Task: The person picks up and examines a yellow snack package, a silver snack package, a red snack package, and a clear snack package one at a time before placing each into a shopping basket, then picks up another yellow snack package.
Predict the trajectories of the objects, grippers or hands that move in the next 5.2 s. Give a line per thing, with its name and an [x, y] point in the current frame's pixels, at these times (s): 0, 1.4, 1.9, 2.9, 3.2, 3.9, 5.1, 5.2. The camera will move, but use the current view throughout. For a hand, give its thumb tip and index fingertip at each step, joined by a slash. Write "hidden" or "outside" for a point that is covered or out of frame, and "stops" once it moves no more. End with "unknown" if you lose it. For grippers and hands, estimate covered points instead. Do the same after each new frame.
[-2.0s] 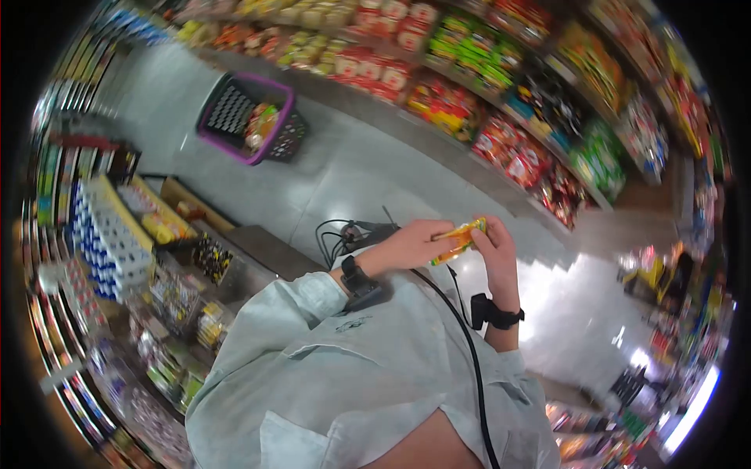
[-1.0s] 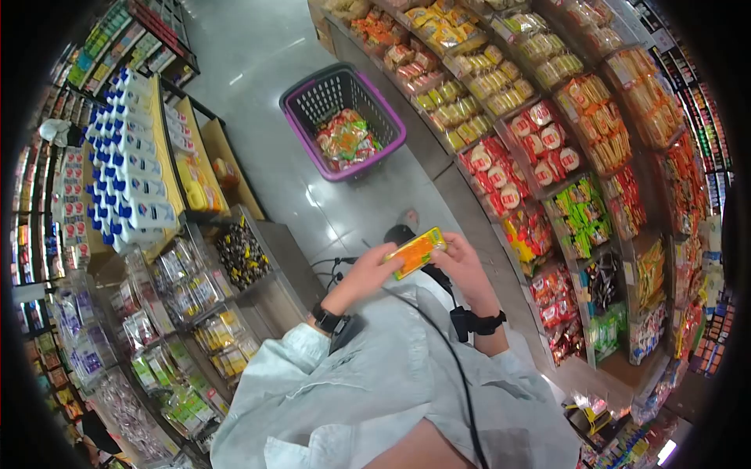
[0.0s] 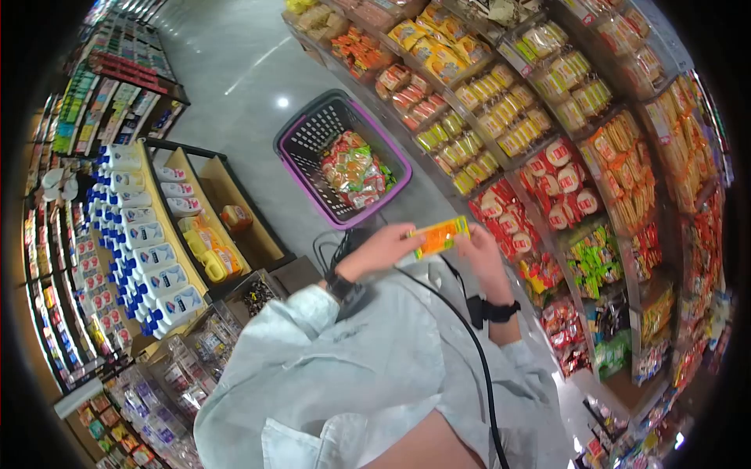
silver-white snack packet with red print: hidden hidden hidden hidden hidden [651, 368] [604, 402] [602, 403]
left hand: [422, 238]/[413, 246] [316, 221]/[317, 215] [414, 253]/[410, 258] [527, 292]/[522, 296] [528, 302]/[523, 306] [613, 367]/[614, 359] [605, 401]/[601, 400] [604, 401]/[599, 400]
right hand: [456, 237]/[454, 231] [423, 380]/[421, 379] [438, 398]/[430, 401] [486, 401]/[484, 401] [537, 398]/[533, 400] [641, 376]/[646, 371] [598, 407]/[599, 403] [596, 409]/[597, 405]

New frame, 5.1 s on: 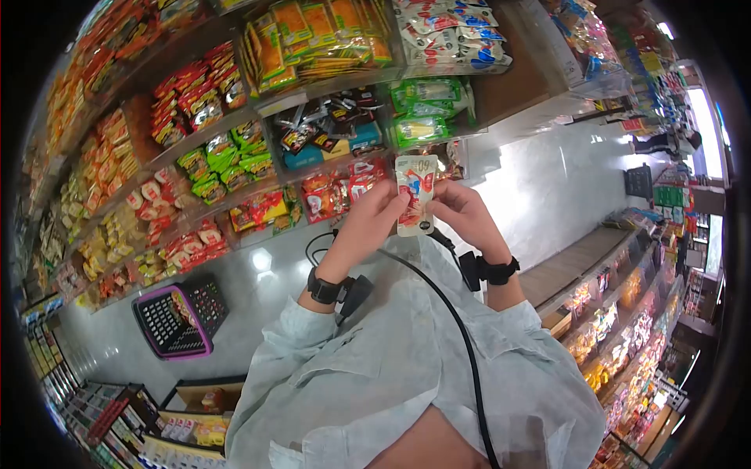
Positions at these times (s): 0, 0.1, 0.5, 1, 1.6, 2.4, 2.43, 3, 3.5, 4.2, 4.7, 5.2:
silver-white snack packet with red print: [414, 195] [411, 202] [457, 232] [462, 324] [348, 422] [190, 411] [185, 410] [145, 385] hidden hidden hidden hidden
left hand: [404, 199]/[403, 204] [401, 204]/[398, 211] [454, 243]/[449, 224] [449, 335]/[447, 333] [361, 432]/[351, 429] [203, 415]/[205, 411] [198, 413]/[201, 410] [149, 393]/[152, 388] [135, 386]/[136, 382] [156, 357]/[158, 354] [214, 328]/[217, 324] [302, 236]/[307, 233]
right hand: [429, 206]/[425, 200] [430, 213]/[425, 207] [480, 254]/[473, 237] [475, 297]/[467, 296] [329, 405]/[331, 405] [177, 394]/[182, 394] [173, 394]/[178, 392] [146, 377]/[153, 380] [135, 377]/[137, 373] [232, 348]/[232, 344] [286, 328]/[283, 324] [386, 287]/[382, 282]

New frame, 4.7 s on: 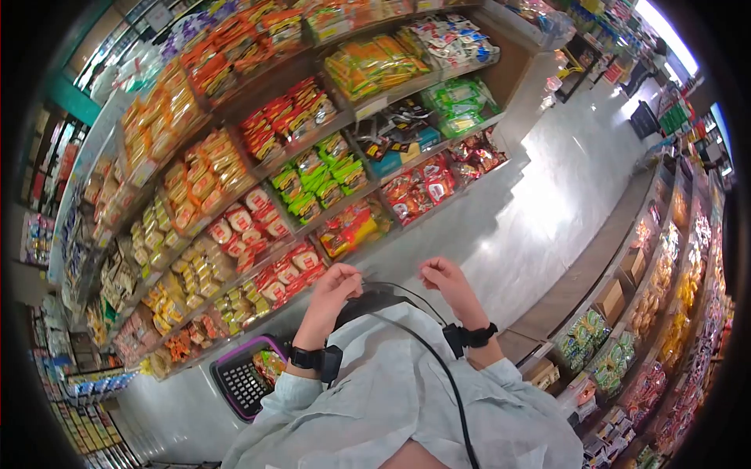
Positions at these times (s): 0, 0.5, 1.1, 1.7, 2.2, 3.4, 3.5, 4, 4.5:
yellow-orange snack packet: hidden hidden hidden [430, 50] [438, 75] [502, 165] [510, 183] [517, 232] [461, 328]
left hand: [356, 276]/[358, 274] [428, 166]/[429, 169] [427, 66]/[423, 65] [429, 55]/[425, 57] [450, 94]/[446, 91] [509, 171]/[504, 169] [516, 189]/[510, 188] [520, 233]/[518, 237] [461, 335]/[460, 332]
right hand: [426, 269]/[421, 269] [496, 204]/[492, 204] [447, 74]/[442, 71] [464, 67]/[458, 67] [458, 77]/[451, 81] [509, 167]/[501, 168] [516, 181]/[510, 183] [514, 227]/[516, 224] [466, 323]/[459, 325]

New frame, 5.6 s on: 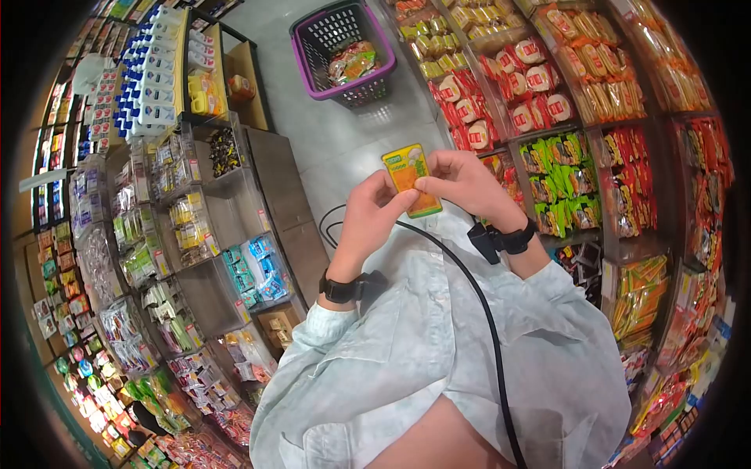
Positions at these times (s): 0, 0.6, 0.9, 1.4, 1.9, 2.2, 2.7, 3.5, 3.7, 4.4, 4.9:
yellow-orange snack packet: [412, 179] [372, 151] [328, 125] [262, 86] [247, 29] [257, 10] outside hidden hidden hidden hidden
left hand: [413, 190]/[409, 185] [376, 160]/[373, 162] [334, 138]/[332, 133] [263, 99]/[267, 94] [242, 28]/[245, 31] [249, 8]/[248, 13] outside/[259, 1] [278, 9]/[279, 11] [286, 16]/[286, 18] [365, 157]/[365, 156] [484, 207]/[484, 205]
right hand: [420, 183]/[424, 182] [393, 160]/[391, 160] [345, 135]/[345, 132] [271, 91]/[272, 90] [259, 28]/[260, 30] [269, 8]/[271, 10] outside [288, 43]/[292, 43] [310, 88]/[309, 86] [359, 277]/[350, 276] [417, 305]/[406, 303]

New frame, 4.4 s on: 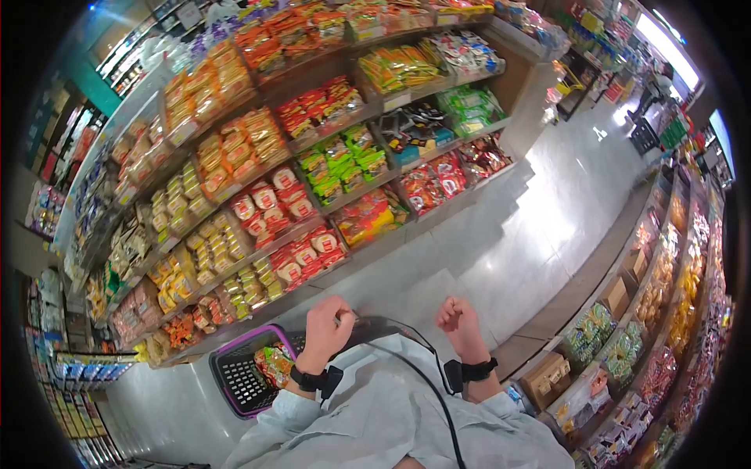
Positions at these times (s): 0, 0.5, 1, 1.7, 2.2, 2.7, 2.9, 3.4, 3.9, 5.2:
clear packet of dark snack: hidden hidden hidden [420, 132] [428, 129] [448, 130] [449, 150] [472, 193] [522, 231] [419, 357]
left hand: [346, 313]/[344, 313] [368, 219]/[367, 219] [345, 179]/[343, 182] [409, 138]/[408, 142] [422, 126]/[418, 131] [437, 127]/[438, 132] [434, 143]/[438, 149] [466, 195]/[468, 202] [524, 235]/[518, 231] [427, 374]/[421, 368]
right hand: [453, 305]/[454, 313] [461, 248]/[463, 257] [443, 175]/[440, 182] [424, 135]/[422, 138] [433, 132]/[426, 137] [456, 134]/[449, 130] [458, 155]/[453, 155] [480, 198]/[476, 198] [529, 230]/[523, 234] [423, 360]/[413, 355]

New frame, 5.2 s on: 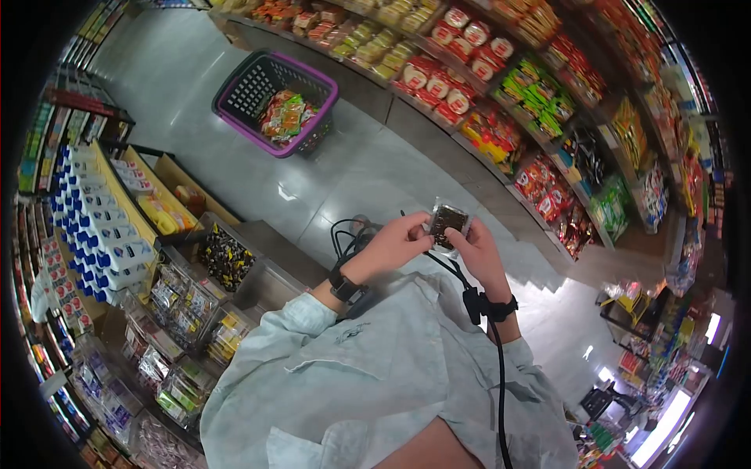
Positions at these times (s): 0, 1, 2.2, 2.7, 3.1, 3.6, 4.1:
clear packet of dark snack: [448, 225] [250, 77] hidden hidden hidden hidden hidden
left hand: [431, 243]/[432, 234] [238, 85]/[242, 86] [181, 124]/[181, 124] [238, 144]/[241, 148] [259, 141]/[256, 138] [319, 145]/[316, 141] [450, 154]/[444, 156]
right hand: [448, 231]/[446, 219] [265, 76]/[269, 67] [381, 222]/[376, 222] [349, 264]/[344, 265] [386, 277]/[382, 278] [387, 306]/[383, 306] [429, 326]/[427, 326]

